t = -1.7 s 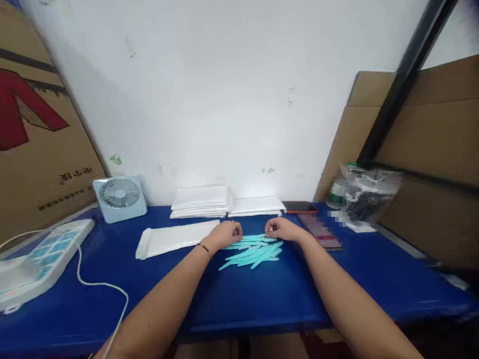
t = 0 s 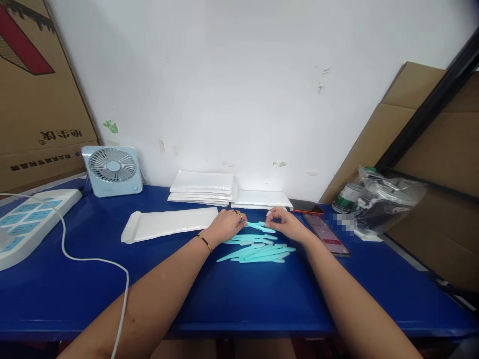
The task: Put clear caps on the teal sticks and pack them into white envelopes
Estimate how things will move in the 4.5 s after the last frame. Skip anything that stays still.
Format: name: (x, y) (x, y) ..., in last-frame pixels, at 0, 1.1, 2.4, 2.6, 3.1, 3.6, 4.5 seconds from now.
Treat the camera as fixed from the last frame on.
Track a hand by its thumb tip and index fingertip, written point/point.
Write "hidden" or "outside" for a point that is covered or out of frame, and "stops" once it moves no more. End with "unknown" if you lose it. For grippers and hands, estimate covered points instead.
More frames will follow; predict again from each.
teal stick: hidden hidden hidden (240, 250) (253, 240) (250, 225) hidden
left hand: (247, 223)/(244, 226) (240, 225)/(238, 222) (248, 233)/(243, 230) (241, 228)/(237, 227) (245, 239)/(243, 240) (243, 227)/(241, 228) (252, 229)/(247, 231)
right hand: (267, 225)/(268, 226) (272, 228)/(275, 228) (264, 231)/(265, 234) (273, 226)/(276, 230) (263, 242)/(266, 243) (271, 229)/(273, 231) (274, 233)/(275, 233)

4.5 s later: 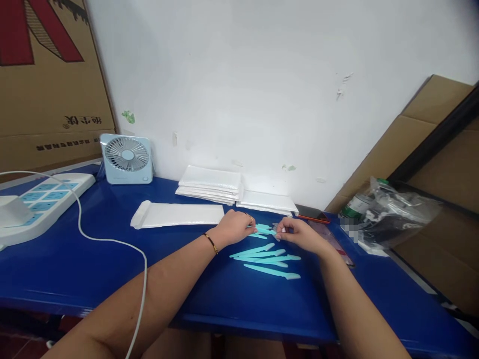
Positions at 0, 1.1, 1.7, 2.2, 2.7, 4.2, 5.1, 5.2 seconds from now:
teal stick: (271, 271) (271, 271) (271, 271) (271, 271) (271, 271) (271, 271) (258, 211) (260, 207)
teal stick: hidden (262, 261) (262, 261) (262, 261) (262, 261) (254, 223) hidden hidden
teal stick: hidden (280, 259) (280, 259) (269, 247) (260, 229) hidden hidden hidden
clear cap: (293, 276) (293, 276) (293, 276) (293, 276) (293, 276) (293, 276) (282, 216) (281, 214)
left hand: (257, 229)/(251, 231) (250, 231)/(247, 226) (248, 227)/(245, 225) (265, 242)/(258, 241) (255, 228)/(250, 232) (247, 221)/(246, 223) (252, 214)/(251, 219) (252, 209)/(252, 217)
right hand: (278, 235)/(280, 235) (282, 243)/(282, 239) (283, 233)/(286, 232) (282, 256)/(282, 249) (276, 239)/(280, 236) (284, 230)/(281, 229) (288, 221)/(280, 221) (288, 217)/(281, 213)

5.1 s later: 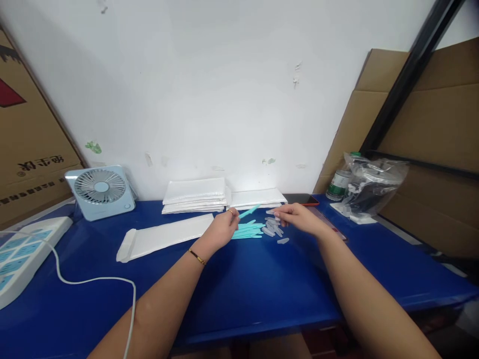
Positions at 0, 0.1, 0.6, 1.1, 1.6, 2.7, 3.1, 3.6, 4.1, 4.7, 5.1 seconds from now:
teal stick: (246, 212) (247, 209) (245, 215) (247, 214) (252, 212) (244, 231) hidden hidden hidden hidden hidden
teal stick: hidden hidden hidden hidden hidden (256, 243) (251, 225) (253, 228) (254, 226) hidden hidden
clear cap: (270, 211) (269, 209) (268, 213) (263, 211) (265, 211) (259, 228) hidden hidden hidden hidden hidden
clear cap: hidden hidden hidden hidden hidden (278, 244) (268, 225) (264, 225) (264, 221) hidden hidden
left hand: (240, 217)/(241, 222) (239, 213)/(242, 220) (238, 217)/(238, 216) (239, 217)/(239, 217) (246, 225)/(243, 211) (250, 246)/(251, 249) (247, 225)/(247, 229) (248, 228)/(248, 232) (248, 226)/(249, 230) (245, 235)/(241, 229) (239, 231)/(237, 237)
right hand: (274, 216)/(269, 217) (274, 212)/(269, 209) (273, 209)/(269, 209) (268, 211)/(266, 213) (270, 212)/(269, 213) (280, 250)/(276, 246) (274, 226)/(274, 227) (268, 224)/(266, 222) (268, 219)/(267, 217) (270, 228)/(273, 227) (269, 227)/(269, 227)

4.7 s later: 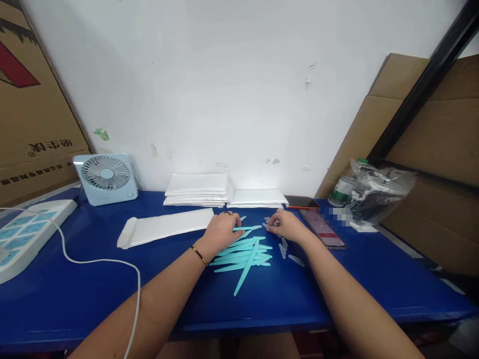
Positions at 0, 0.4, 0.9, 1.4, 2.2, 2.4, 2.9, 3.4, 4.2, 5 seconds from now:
teal stick: (246, 267) (246, 267) (246, 267) (246, 267) (246, 267) (246, 267) (246, 267) (246, 267) (247, 235) hidden
clear cap: (266, 225) (264, 224) (261, 222) (258, 218) hidden hidden hidden hidden hidden hidden
clear cap: (283, 251) (283, 251) (283, 251) (283, 251) (283, 251) (283, 251) (283, 251) (283, 251) (283, 251) (281, 239)
left hand: (244, 232)/(240, 226) (237, 227)/(235, 234) (244, 224)/(241, 229) (244, 221)/(240, 227) (238, 227)/(238, 225) (240, 229)/(240, 220) (241, 234)/(237, 236) (246, 233)/(242, 231) (245, 238)/(240, 243) (242, 247)/(239, 245)
right hand: (269, 227)/(271, 227) (268, 227)/(268, 226) (264, 223)/(264, 222) (264, 221)/(263, 220) (273, 225)/(272, 226) (277, 234)/(277, 232) (266, 236)/(265, 235) (263, 233)/(259, 233) (273, 236)/(272, 233) (286, 246)/(285, 244)

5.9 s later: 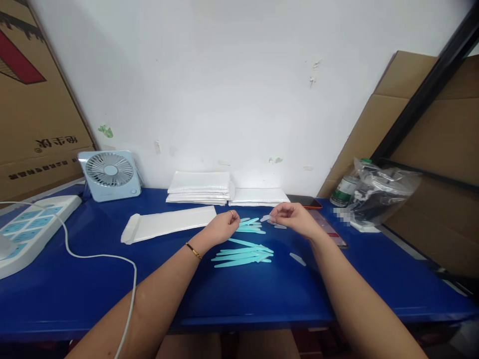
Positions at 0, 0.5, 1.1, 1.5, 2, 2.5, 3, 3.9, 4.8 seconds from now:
teal stick: hidden (249, 244) (252, 243) (254, 221) (253, 217) (249, 218) hidden hidden hidden
clear cap: (298, 259) (298, 259) (294, 255) (274, 215) (271, 208) (270, 214) hidden hidden hidden
left hand: (239, 222)/(238, 226) (243, 222)/(242, 227) (244, 242)/(240, 242) (244, 226)/(239, 227) (245, 222)/(239, 224) (239, 221)/(236, 221) (241, 242)/(240, 245) (240, 226)/(239, 225) (244, 231)/(242, 235)
right hand: (273, 219)/(272, 216) (264, 224)/(264, 221) (301, 262)/(294, 257) (277, 209)/(279, 205) (275, 206)/(280, 207) (273, 212)/(273, 214) (276, 227)/(276, 227) (263, 223)/(260, 223) (276, 210)/(274, 208)

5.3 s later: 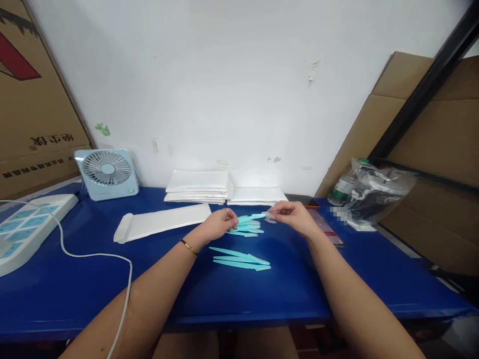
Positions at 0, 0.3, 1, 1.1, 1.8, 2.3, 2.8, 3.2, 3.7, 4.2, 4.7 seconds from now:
teal stick: (241, 259) (241, 259) (241, 259) (241, 259) (241, 259) (241, 259) (241, 259) (241, 259) (249, 226) (248, 218) (247, 222)
clear cap: (267, 213) (258, 217) hidden hidden hidden hidden hidden hidden hidden hidden hidden
clear cap: hidden hidden (269, 222) (269, 222) (260, 219) (256, 215) hidden hidden hidden hidden hidden
clear cap: hidden hidden hidden hidden hidden hidden (269, 214) (269, 214) (269, 214) (260, 211) (259, 214)
left hand: (239, 221)/(237, 224) (240, 223)/(238, 225) (242, 236)/(240, 238) (240, 231)/(237, 232) (239, 226)/(236, 227) (241, 227)/(239, 228) (244, 223)/(242, 225) (242, 227)/(240, 225) (247, 233)/(245, 235) (244, 223)/(239, 224) (242, 224)/(240, 222)
right hand: (272, 218)/(269, 212) (263, 221)/(261, 216) (272, 225)/(273, 225) (272, 225)/(272, 223) (264, 221)/(263, 221) (262, 217)/(259, 217) (269, 202)/(261, 194) (273, 210)/(270, 207) (271, 214)/(268, 214) (267, 211)/(264, 209) (261, 213)/(257, 211)

